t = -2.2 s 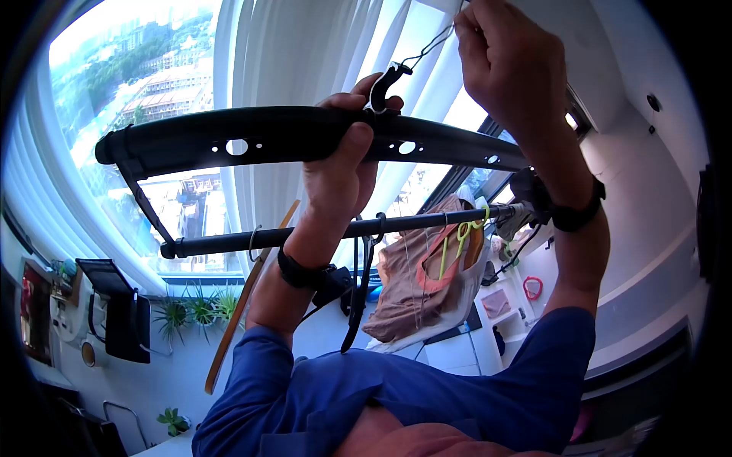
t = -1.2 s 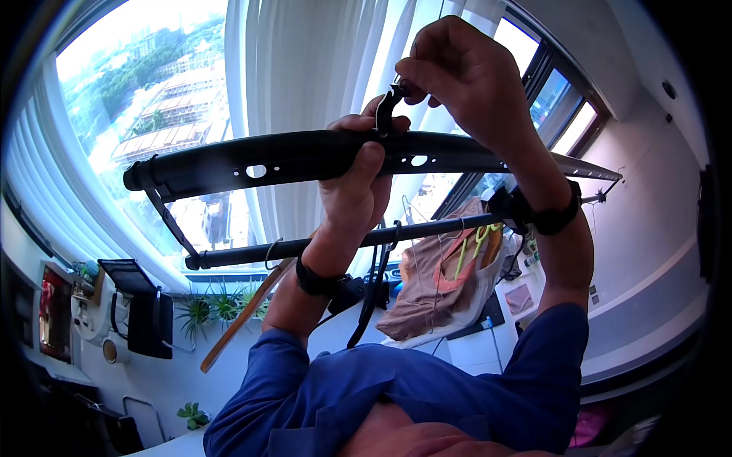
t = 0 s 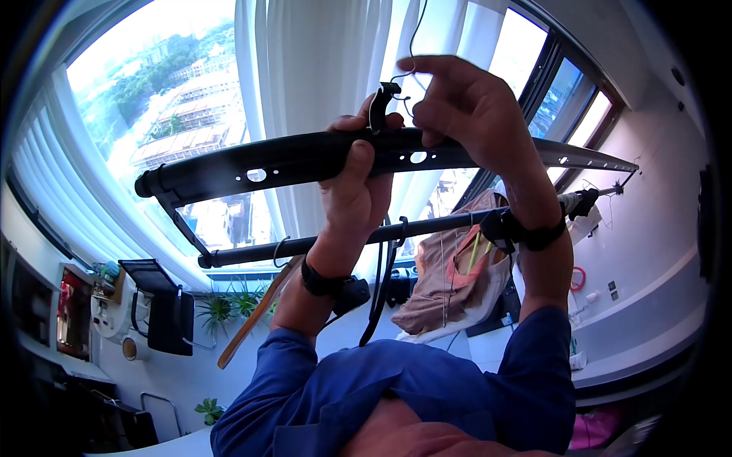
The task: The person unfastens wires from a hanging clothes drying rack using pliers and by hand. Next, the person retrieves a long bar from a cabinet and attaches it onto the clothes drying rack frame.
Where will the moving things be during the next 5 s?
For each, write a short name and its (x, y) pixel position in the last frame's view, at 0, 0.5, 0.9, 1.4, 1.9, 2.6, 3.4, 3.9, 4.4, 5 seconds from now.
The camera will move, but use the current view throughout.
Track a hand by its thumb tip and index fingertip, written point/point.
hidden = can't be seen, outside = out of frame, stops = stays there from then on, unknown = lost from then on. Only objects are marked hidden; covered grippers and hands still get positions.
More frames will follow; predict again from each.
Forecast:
thin metal wire: (406, 75) (396, 99) (410, 99) (374, 52) (379, 65) (390, 47) (417, 45) (403, 38) (381, 30) (399, 43)
black clothes drying rack frame: (460, 153) (472, 149) (476, 152) (506, 147) (534, 157) (490, 146) (495, 142) (500, 142) (526, 145) (530, 148)
left hand: (365, 148)/(360, 122) (359, 138)/(356, 113) (362, 137)/(358, 110) (329, 124)/(343, 97) (350, 201)/(351, 172) (376, 84)/(364, 90) (382, 71)/(374, 69) (384, 73)/(378, 72) (392, 52)/(382, 61) (400, 63)/(387, 68)
right hand: (419, 113)/(409, 64) (426, 141)/(418, 117) (449, 151)/(431, 144) (369, 30)/(384, 35) (379, 50)/(392, 53) (397, 33)/(401, 40) (433, 26)/(433, 35) (401, 8)/(406, 16) (375, 20)/(386, 22) (400, 29)/(411, 24)

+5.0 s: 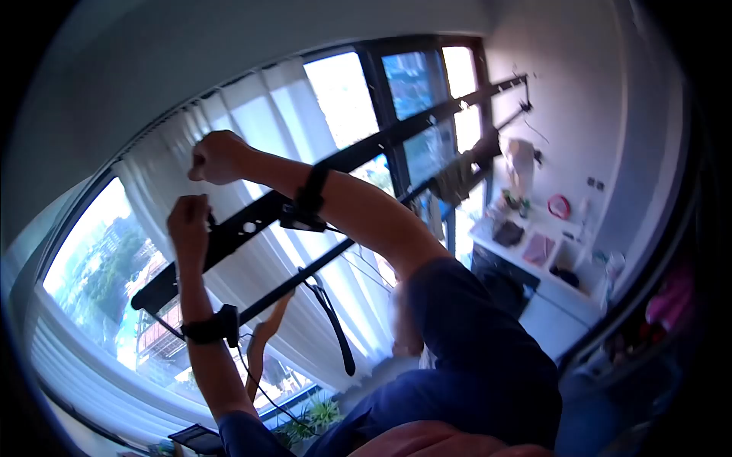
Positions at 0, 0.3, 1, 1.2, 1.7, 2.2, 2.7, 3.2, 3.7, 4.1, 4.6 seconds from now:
black clothes drying rack frame: (332, 169) (323, 173) (290, 191) (286, 192) (283, 194) (296, 183) (299, 182) (287, 190) (313, 176) stops
right hand: (194, 181)/(202, 171) (206, 173)/(217, 170) (193, 165)/(207, 162) (193, 170)/(201, 170) (184, 176)/(199, 174) (199, 194)/(197, 171) (371, 318)/(370, 313) (432, 345)/(433, 345) (485, 396)/(486, 396) (478, 391)/(479, 388) (487, 394)/(489, 393)

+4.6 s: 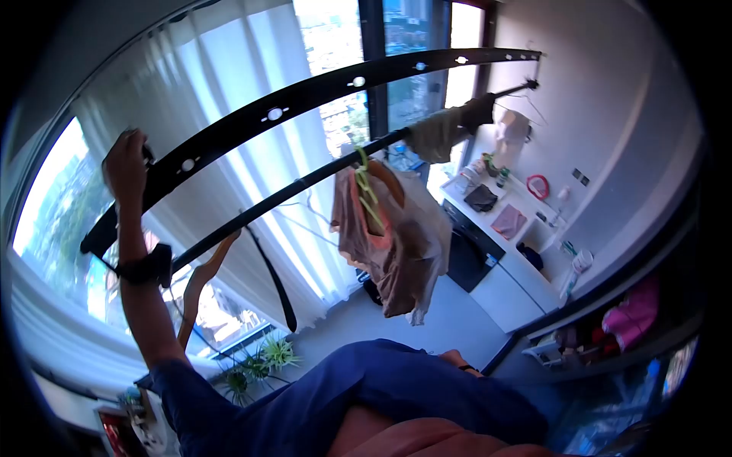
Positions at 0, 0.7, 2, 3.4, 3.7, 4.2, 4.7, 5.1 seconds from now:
thin metal wire: hidden hidden (135, 120) (134, 114) (140, 109) (151, 103) (159, 119) (143, 130)
black clothes drying rack frame: (269, 112) (267, 111) (236, 124) (222, 129) stops
right hand: (436, 362)/(438, 362) (434, 364)/(437, 362) (137, 121)/(145, 102) (128, 86)/(136, 88) (140, 77)/(143, 83) (162, 69)/(160, 79) (165, 107)/(169, 101) (143, 130)/(153, 122)

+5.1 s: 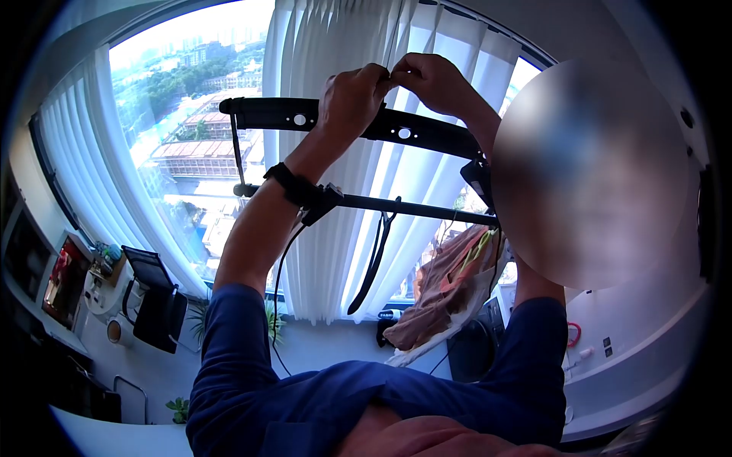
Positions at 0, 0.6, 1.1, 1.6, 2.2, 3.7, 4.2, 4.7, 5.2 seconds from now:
thin metal wire: (390, 75) (397, 75) (398, 80) (400, 79) (397, 68) hidden (400, 60) stops
black clothes drying rack frame: (462, 142) (465, 143) (470, 142) (475, 145) (474, 146) (480, 149) (475, 145) (470, 145) (468, 143)
left hand: (392, 83)/(382, 78) (386, 82)/(389, 78) (389, 80)/(389, 78) (392, 79)/(393, 77) (395, 83)/(390, 78) (396, 71)/(388, 71) (397, 75)/(389, 81) (395, 80)/(382, 77) (398, 110)/(383, 77)
right hand: (394, 76)/(400, 77) (402, 79)/(403, 80) (408, 87)/(406, 88) (416, 86)/(407, 85) (409, 61)/(414, 50) (418, 48)/(413, 43) (424, 46)/(428, 49) (413, 47)/(425, 49) (417, 58)/(419, 53)

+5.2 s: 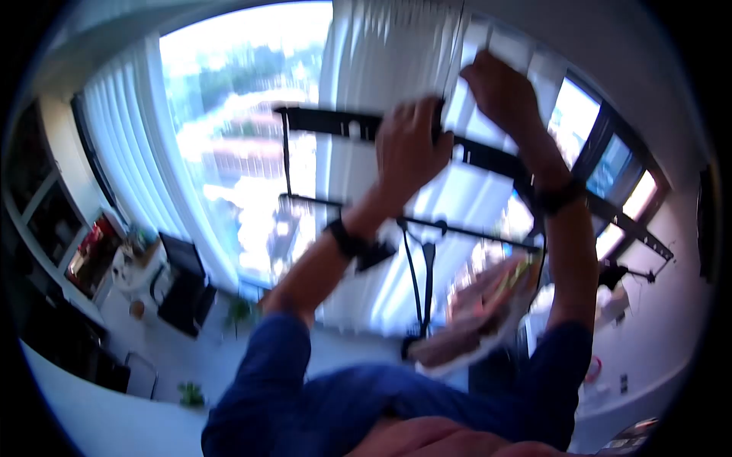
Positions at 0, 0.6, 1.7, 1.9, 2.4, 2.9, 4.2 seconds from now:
black clothes drying rack frame: (511, 167) (517, 168) (540, 178) (528, 171) (508, 158) (509, 159) (507, 172)
left hand: (448, 130)/(435, 97) (444, 96)/(437, 95) (445, 91)/(437, 94) (436, 90)/(426, 83) (433, 87)/(422, 87) (433, 87)/(418, 81) (436, 108)/(425, 99)
right hand: (467, 80)/(469, 76) (460, 77)/(467, 74) (448, 86)/(454, 75) (438, 73)/(445, 60) (444, 78)/(449, 75) (449, 87)/(448, 79) (463, 80)/(472, 80)

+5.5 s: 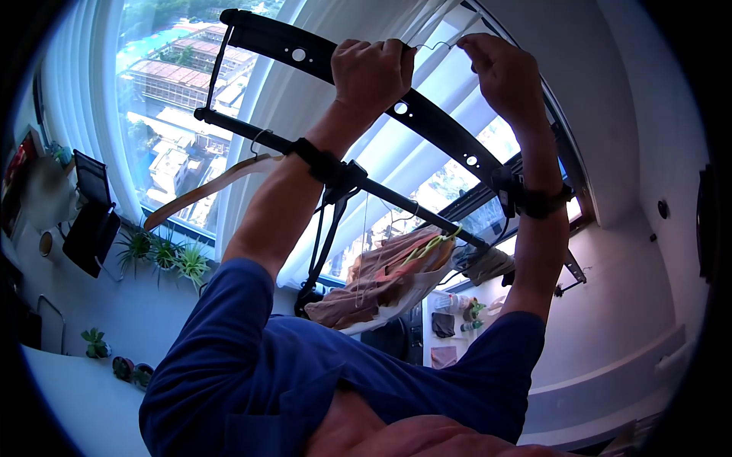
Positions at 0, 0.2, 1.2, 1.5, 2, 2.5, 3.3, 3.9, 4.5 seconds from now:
thin metal wire: (435, 46) (435, 44) (425, 30) (424, 34) (423, 37) (424, 32) (419, 37) (418, 36) (423, 34)
right hand: (466, 50)/(468, 44) (467, 44)/(467, 43) outside (440, 2)/(442, 6) (410, 20)/(403, 22) (414, 0)/(421, 0) (428, 43)/(426, 41) (424, 45)/(419, 37) (427, 40)/(426, 27)

